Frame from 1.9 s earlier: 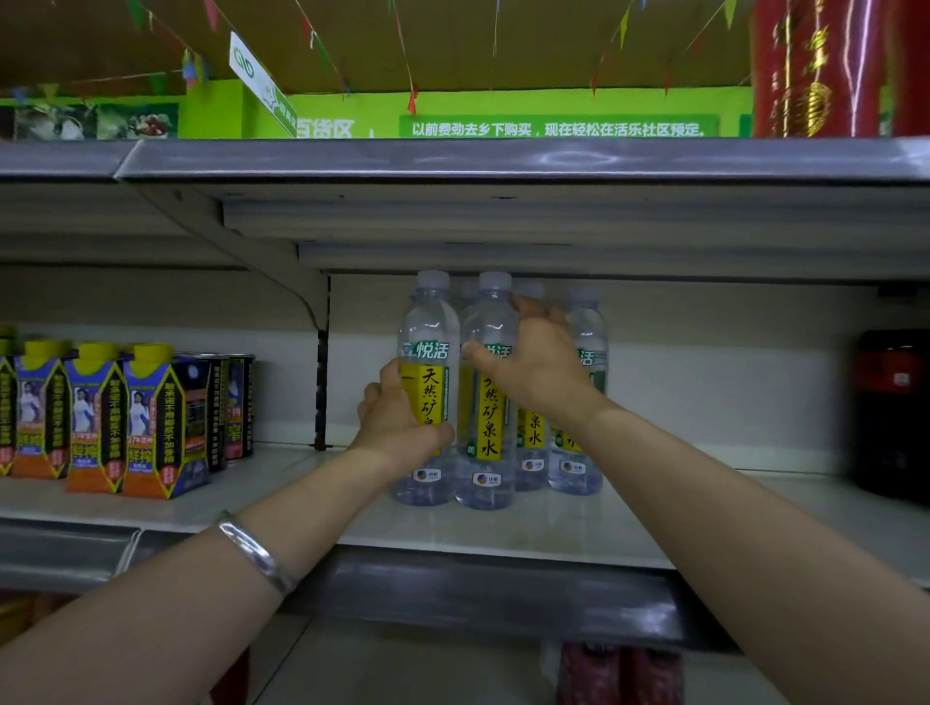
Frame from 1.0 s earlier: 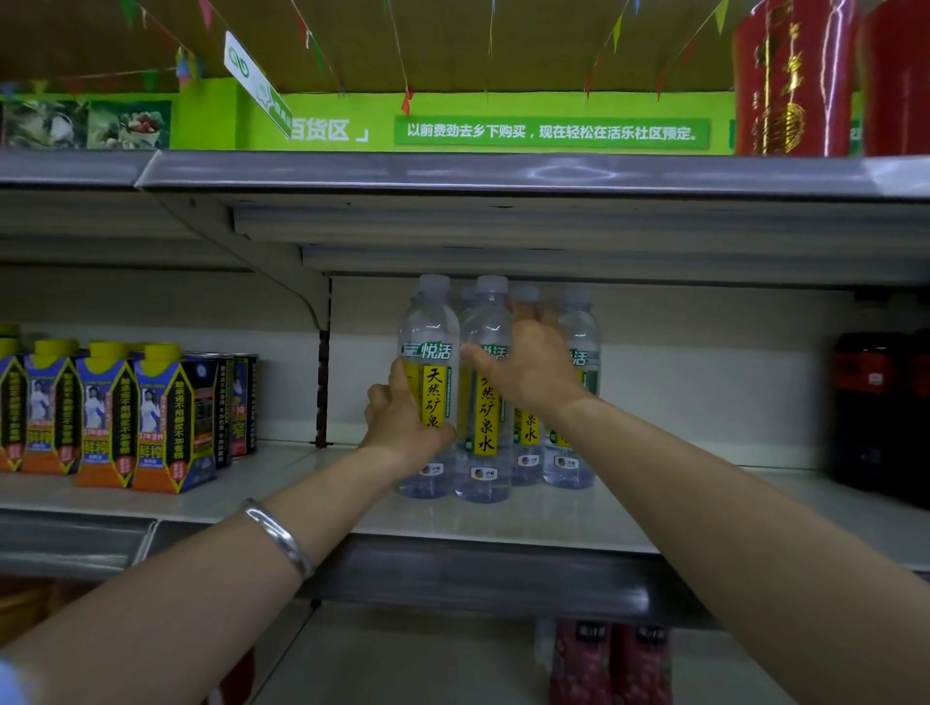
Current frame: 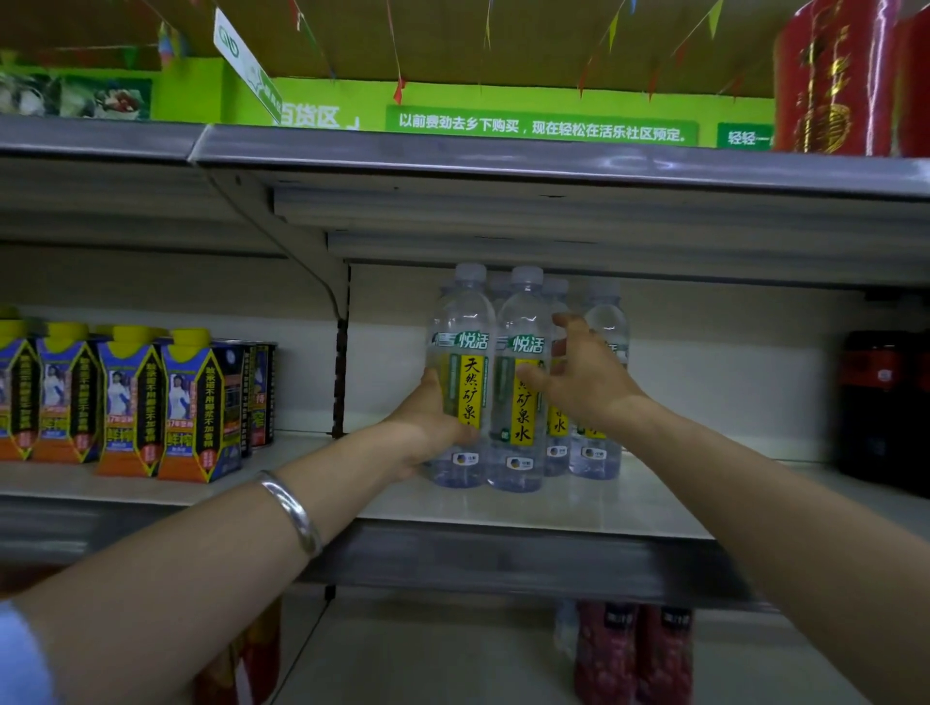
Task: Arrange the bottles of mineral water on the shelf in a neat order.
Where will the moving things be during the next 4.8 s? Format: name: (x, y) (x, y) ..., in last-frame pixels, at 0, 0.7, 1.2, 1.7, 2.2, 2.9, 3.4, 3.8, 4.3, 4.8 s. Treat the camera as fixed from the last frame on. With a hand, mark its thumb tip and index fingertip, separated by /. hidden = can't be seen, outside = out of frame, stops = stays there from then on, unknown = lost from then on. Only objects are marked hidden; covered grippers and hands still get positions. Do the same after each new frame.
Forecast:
clear water bottle with yellow label: (464, 379) (466, 381) (461, 380) (454, 379) (452, 379) stops
clear water bottle with yellow label: (522, 382) (522, 383) (522, 383) (521, 383) (508, 381) stops
left hand: (477, 440)/(461, 377) (506, 431)/(445, 357) (485, 429)/(443, 368) (474, 427)/(437, 365) (467, 428)/(436, 367) (471, 426)/(432, 367) (488, 411)/(424, 346) (491, 376)/(415, 338) (425, 307)/(415, 333) (426, 300)/(439, 340)
right hand: (513, 368)/(552, 314) (506, 383)/(551, 314) (509, 382)/(552, 321) (507, 380)/(555, 319) (498, 383)/(542, 320) (492, 383)/(536, 337) (521, 367)/(566, 333) (586, 376)/(609, 369) (568, 382)/(595, 319) (555, 279)/(569, 263)

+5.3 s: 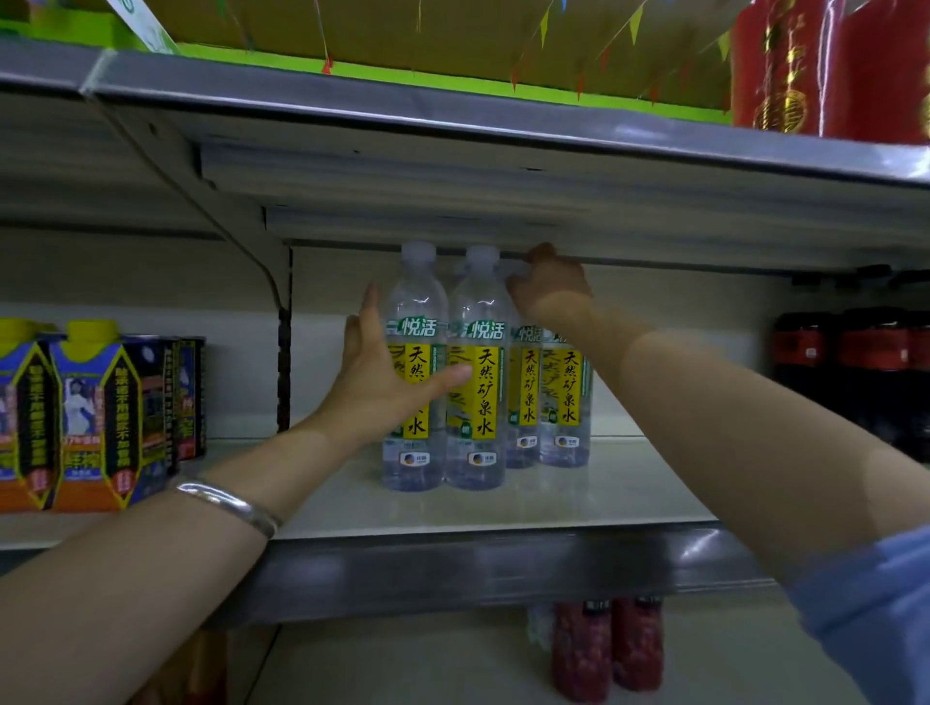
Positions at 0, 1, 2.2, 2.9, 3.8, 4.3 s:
left hand: (471, 368)/(374, 277) (473, 407)/(383, 292) (372, 307)/(428, 361) (384, 313)/(443, 362) (485, 404)/(382, 301) (483, 406)/(385, 309)
right hand: (511, 273)/(534, 260) (561, 330)/(602, 326) (597, 325)/(542, 363) (594, 323)/(535, 353) (487, 371)/(554, 307) (485, 371)/(555, 310)

